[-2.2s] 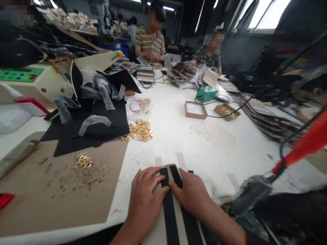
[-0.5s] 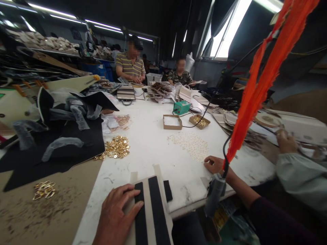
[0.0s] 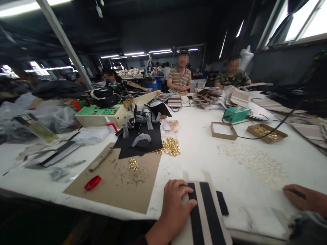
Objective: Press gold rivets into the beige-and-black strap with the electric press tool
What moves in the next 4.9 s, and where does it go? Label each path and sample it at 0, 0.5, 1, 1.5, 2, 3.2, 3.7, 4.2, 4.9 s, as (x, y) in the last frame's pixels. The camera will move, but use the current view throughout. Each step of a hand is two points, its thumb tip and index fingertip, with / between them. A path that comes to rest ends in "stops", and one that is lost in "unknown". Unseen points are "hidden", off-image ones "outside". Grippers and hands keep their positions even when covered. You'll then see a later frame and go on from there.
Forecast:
beige-and-black strap panel: (203, 222) (204, 244) (203, 243) (201, 240) (200, 234) outside (203, 243) (200, 240) (199, 237)
gray electric press tool: (309, 230) (309, 230) (309, 230) (309, 230) (309, 230) (314, 236) (254, 180) (216, 167) (214, 171)
left hand: (194, 203)/(193, 193) (196, 201)/(194, 191) (196, 200)/(194, 191) (196, 200)/(194, 192) (196, 200)/(193, 191) (196, 199)/(195, 192) (196, 200)/(195, 192) (197, 199)/(195, 192) (196, 197)/(194, 192)

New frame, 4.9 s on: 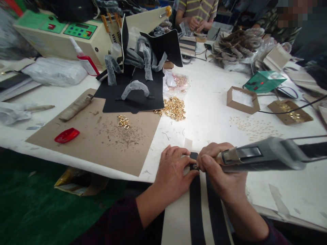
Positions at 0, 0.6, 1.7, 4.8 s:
gray electric press tool: (258, 155) hidden (310, 216) (318, 226)
left hand: (198, 169)/(197, 164) (196, 168)/(194, 165) (157, 203)/(186, 199) unknown

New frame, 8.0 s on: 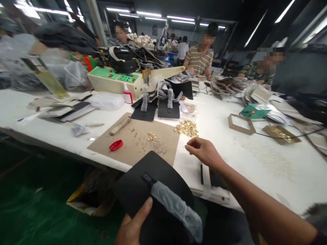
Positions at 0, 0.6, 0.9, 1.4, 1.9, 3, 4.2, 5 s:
beige-and-black strap panel with plastic-wrapped handle: (158, 201) (181, 179) (181, 181) (182, 181) (183, 181) (183, 180) (188, 210) (213, 226)
gold rivet cap: hidden (218, 169) (215, 171) (215, 173) (214, 172) (215, 172) (222, 174) (222, 174)
left hand: (153, 202)/(151, 194) (184, 168)/(181, 164) (183, 169)/(180, 164) (184, 169)/(181, 165) (184, 169)/(181, 166) (185, 169)/(181, 165) outside/(203, 218) (222, 193)/(207, 182)
right hand: (188, 148)/(189, 149) (218, 172)/(217, 172) (216, 175)/(216, 173) (217, 177)/(214, 173) (217, 175)/(215, 175) (218, 172)/(213, 173) outside/(234, 238) (235, 198)/(227, 197)

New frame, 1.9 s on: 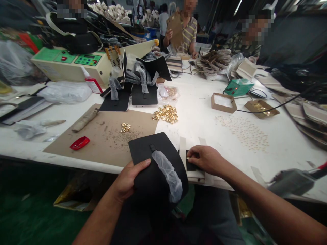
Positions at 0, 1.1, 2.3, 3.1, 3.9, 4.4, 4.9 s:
beige-and-black strap panel with plastic-wrapped handle: (159, 170) (159, 169) (165, 230) (194, 216) (192, 188) (190, 180) (190, 179)
left hand: (151, 161)/(153, 157) (152, 160)/(153, 156) outside/(164, 210) (188, 180)/(178, 169) (185, 154)/(182, 149) (184, 153)/(180, 147) (188, 159)/(189, 154)
right hand: (190, 160)/(189, 160) (190, 157)/(187, 159) outside/(170, 244) (200, 183)/(196, 182) (196, 155)/(196, 158) (195, 156)/(195, 157) (195, 156)/(193, 158)

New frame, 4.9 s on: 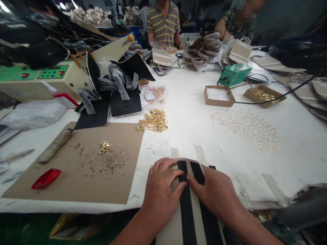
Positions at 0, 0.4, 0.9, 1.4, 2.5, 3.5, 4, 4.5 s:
beige-and-black strap panel with plastic-wrapped handle: (187, 211) (187, 205) (191, 196) (189, 211) (188, 228) (189, 229) (190, 232) (189, 226)
gray electric press tool: (304, 208) (304, 208) (304, 208) (304, 208) (304, 208) (304, 208) outside outside
small gold rivet: hidden hidden hidden hidden (187, 172) (184, 178) stops
left hand: (183, 182)/(183, 174) (181, 180)/(181, 173) (178, 176)/(179, 171) (180, 181)/(182, 174) (186, 185)/(184, 176) (185, 185)/(183, 175) (184, 185)/(186, 177) (187, 186)/(186, 176)
right hand: (191, 175)/(190, 175) (193, 173)/(192, 160) (245, 148)/(244, 143) (249, 146)/(248, 147) (191, 172)/(193, 177) (189, 174)/(189, 178) (307, 228)/(308, 218) (257, 187)/(248, 177)

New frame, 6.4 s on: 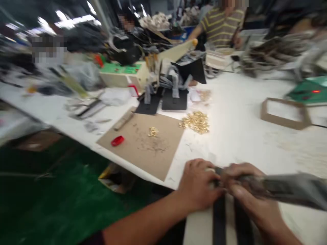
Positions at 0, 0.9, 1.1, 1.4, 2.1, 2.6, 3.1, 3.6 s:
beige-and-black strap panel with plastic-wrapped handle: (219, 218) (226, 225) (226, 231) (226, 234) (227, 227) (227, 232) (226, 218) (231, 211)
gray electric press tool: hidden (293, 179) outside outside outside stops
left hand: (236, 198)/(230, 187) (231, 189)/(227, 182) (232, 192)/(230, 181) (231, 192)/(230, 181) (230, 189)/(229, 179) (235, 194)/(227, 176) (232, 193)/(227, 177) (230, 189)/(227, 176)

